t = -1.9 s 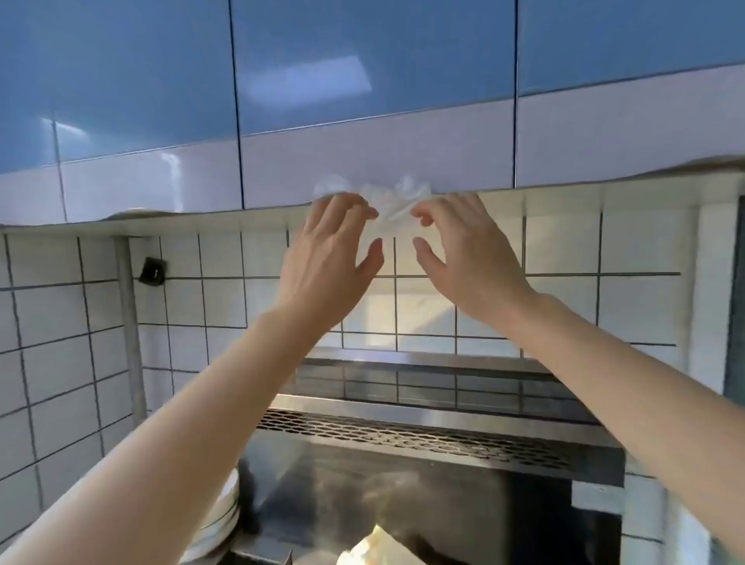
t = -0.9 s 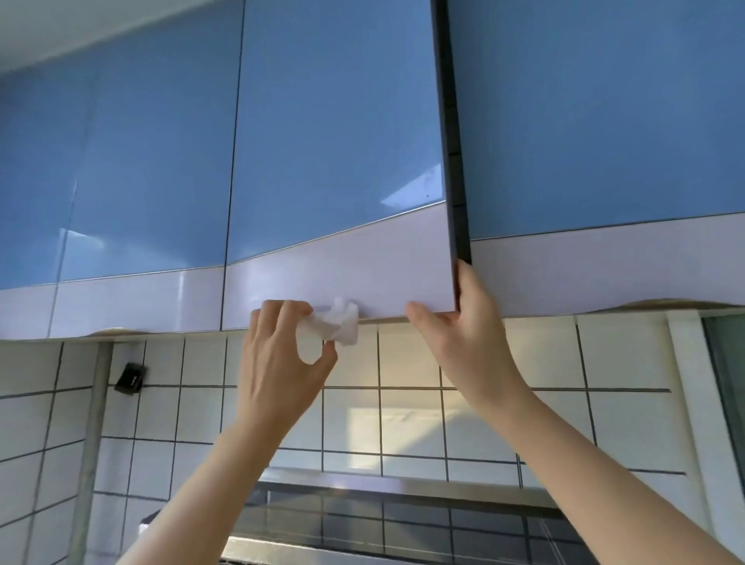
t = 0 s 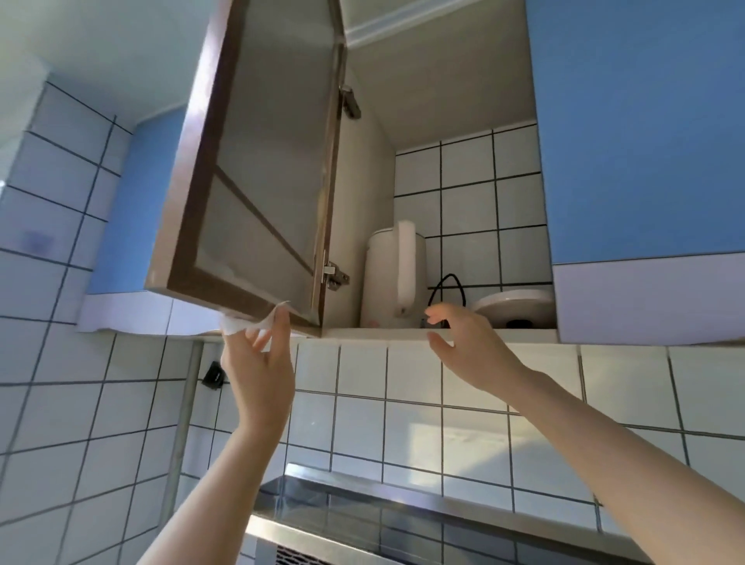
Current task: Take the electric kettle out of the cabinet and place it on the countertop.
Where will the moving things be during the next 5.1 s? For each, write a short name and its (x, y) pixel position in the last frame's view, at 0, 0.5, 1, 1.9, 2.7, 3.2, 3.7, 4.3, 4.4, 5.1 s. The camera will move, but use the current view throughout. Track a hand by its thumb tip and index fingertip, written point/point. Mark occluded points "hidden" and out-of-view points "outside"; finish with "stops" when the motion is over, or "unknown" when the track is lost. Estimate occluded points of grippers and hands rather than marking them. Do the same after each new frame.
blue cabinet door: (265, 151) (216, 155) (208, 169) (208, 169) (208, 169) (208, 169) (208, 169) (208, 169) (208, 169) hidden
white electric kettle: (393, 277) (393, 277) (393, 277) (400, 280) (410, 239) (402, 241) (452, 373) hidden hidden hidden
crumpled white tissue: (250, 319) (213, 318) (183, 336) (183, 336) (183, 336) (183, 336) (183, 336) (183, 336) (183, 336) hidden
left hand: (283, 308)/(267, 316) (250, 308)/(231, 316) (238, 337)/(228, 336) (375, 266)/(360, 279) (363, 225)/(380, 241) (360, 213)/(388, 237) (349, 302)/(384, 318) unknown
right hand: (431, 332)/(426, 311) (411, 320)/(417, 305) (397, 293)/(406, 297) (409, 236)/(400, 255) (434, 185)/(427, 212) (481, 169)/(462, 206) (561, 270)/(511, 329) unknown

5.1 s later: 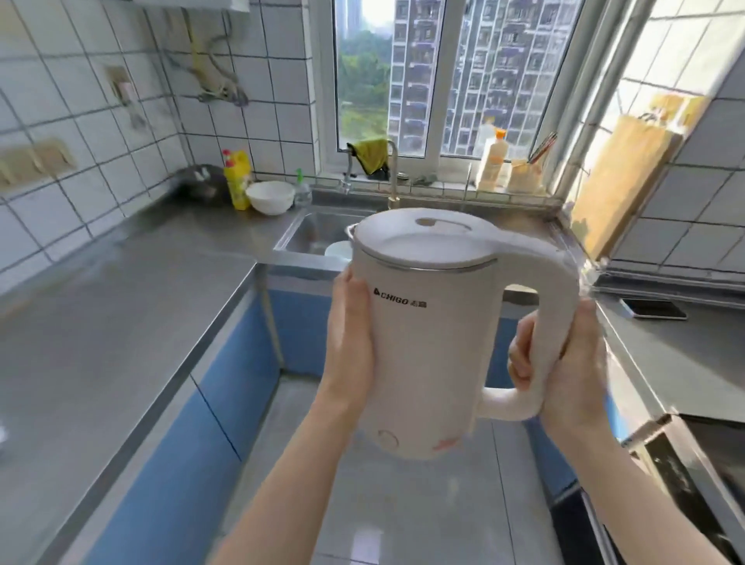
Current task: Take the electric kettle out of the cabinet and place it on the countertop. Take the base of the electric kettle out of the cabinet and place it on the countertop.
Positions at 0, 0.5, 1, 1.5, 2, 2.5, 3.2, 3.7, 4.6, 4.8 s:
white electric kettle: (428, 328) (277, 271) (205, 243) (139, 228) (117, 229) (101, 254) (104, 262) stops
left hand: (355, 278)/(378, 266) (216, 226)/(233, 227) (150, 204)/(160, 216) (80, 199)/(94, 204) (65, 193)/(78, 194) (58, 214)/(60, 224) (64, 227)/(64, 238) (79, 238)/(82, 240) (262, 287)/(268, 283) (306, 309)/(313, 306)
right hand: (575, 293)/(516, 349) (343, 222)/(328, 254) (247, 189)/(244, 203) (168, 176)/(172, 193) (143, 189)/(144, 190) (126, 216)/(130, 212) (126, 222)/(129, 218) (143, 218)/(136, 217) (300, 273)/(298, 273) (347, 299)/(343, 298)

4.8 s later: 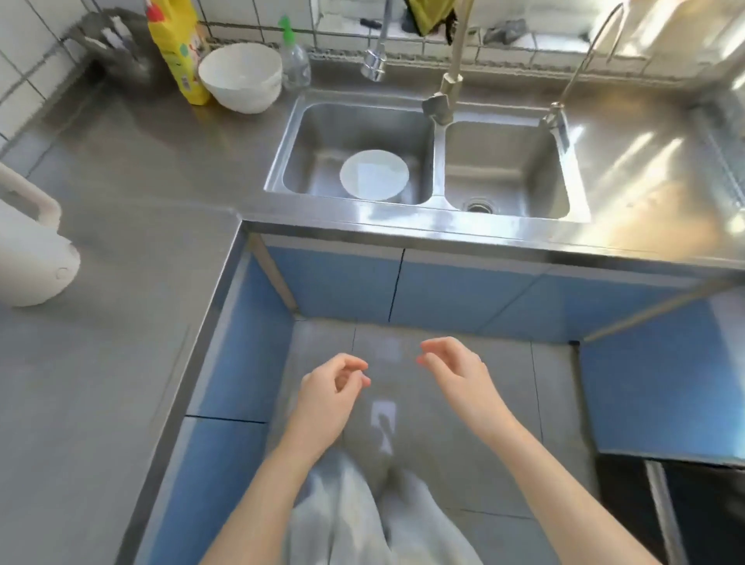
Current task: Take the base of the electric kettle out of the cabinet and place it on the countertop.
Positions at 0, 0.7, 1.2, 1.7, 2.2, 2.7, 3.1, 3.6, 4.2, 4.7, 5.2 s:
left hand: (355, 378)/(369, 374) (651, 497)/(673, 521) outside unknown
right hand: (428, 357)/(417, 349) outside outside unknown

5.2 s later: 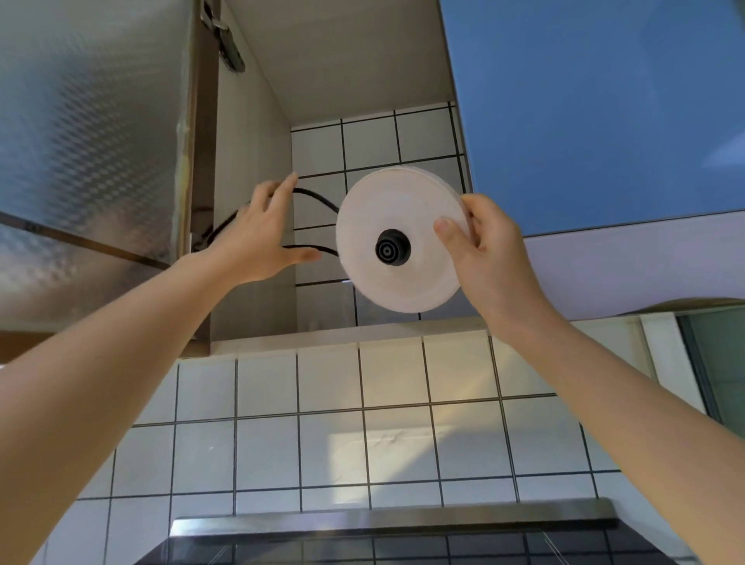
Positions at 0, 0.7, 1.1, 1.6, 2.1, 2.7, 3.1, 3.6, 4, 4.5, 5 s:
blue cabinet door: (93, 163) (93, 163) (93, 163) (93, 163) (93, 163) outside outside (342, 113) (350, 152) (357, 189) (370, 234)
round white kettle base with black cord: (402, 240) (392, 311) (371, 400) outside hidden hidden hidden outside outside outside outside
black power plug: (344, 279) (350, 203) hidden hidden hidden hidden hidden hidden hidden hidden hidden
crumpled white tissue: outside outside outside outside outside outside outside (341, 360) (353, 352) stops
left hand: (320, 252)/(297, 176) (265, 284)/(284, 273) (305, 394)/(258, 364) outside/(5, 529) unknown
right hand: (439, 215)/(437, 209) (438, 286)/(421, 271) (401, 363)/(386, 351) (235, 492)/(215, 490) outside unknown

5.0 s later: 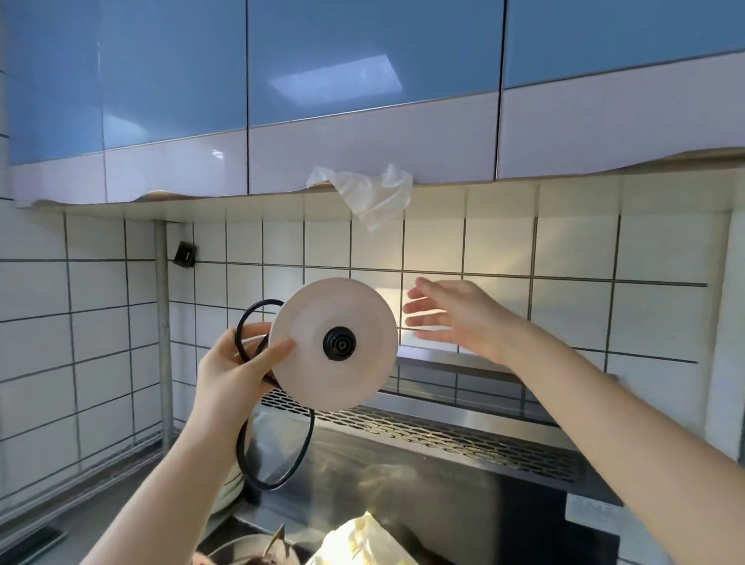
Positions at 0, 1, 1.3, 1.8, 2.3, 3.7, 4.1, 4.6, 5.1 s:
round white kettle base with black cord: (333, 344) outside hidden hidden hidden hidden hidden hidden hidden
left hand: (291, 346)/(277, 329) outside unknown
right hand: (415, 282)/(406, 302) outside outside unknown

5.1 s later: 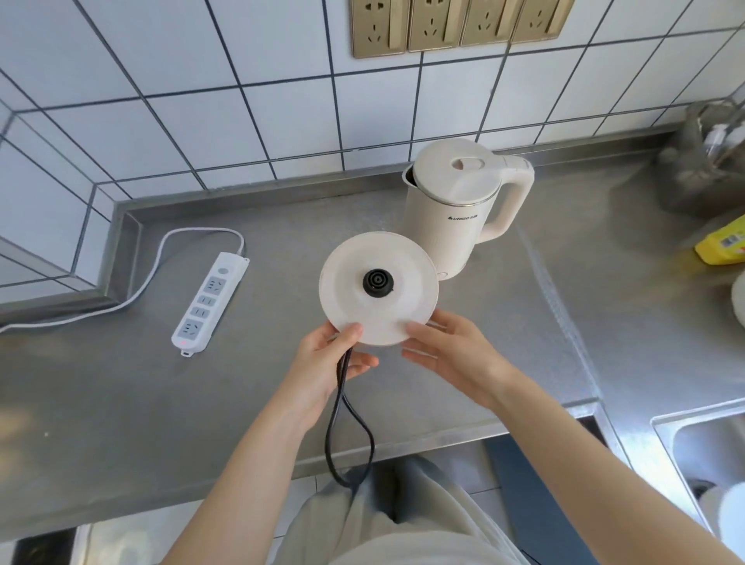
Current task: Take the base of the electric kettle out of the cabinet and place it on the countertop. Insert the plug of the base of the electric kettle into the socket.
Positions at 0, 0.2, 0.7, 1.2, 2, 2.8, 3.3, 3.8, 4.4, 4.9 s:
round white kettle base with black cord: (378, 288) (390, 282) (489, 309) (513, 318) (523, 323) (523, 323) (523, 323) (523, 323) (523, 323) hidden
black power plug: hidden hidden (329, 311) (374, 355) (426, 308) (238, 237) (231, 268) (263, 273) (226, 272) (215, 278)
left hand: (360, 328)/(365, 324) (370, 347)/(364, 326) (335, 354)/(345, 333) (341, 341)/(344, 347) (339, 297)/(352, 293) (280, 284)/(282, 291) (304, 309)/(294, 312) (321, 331)/(309, 337) (218, 316)/(200, 293) (215, 317)/(209, 297)
right hand: (408, 323)/(400, 315) (413, 325)/(401, 315) (484, 350)/(480, 343) (504, 350)/(502, 347) (417, 359)/(405, 338) (455, 324)/(461, 329) (390, 322)/(369, 311) (259, 282)/(263, 290) (227, 271)/(232, 290) (220, 271)/(222, 291)

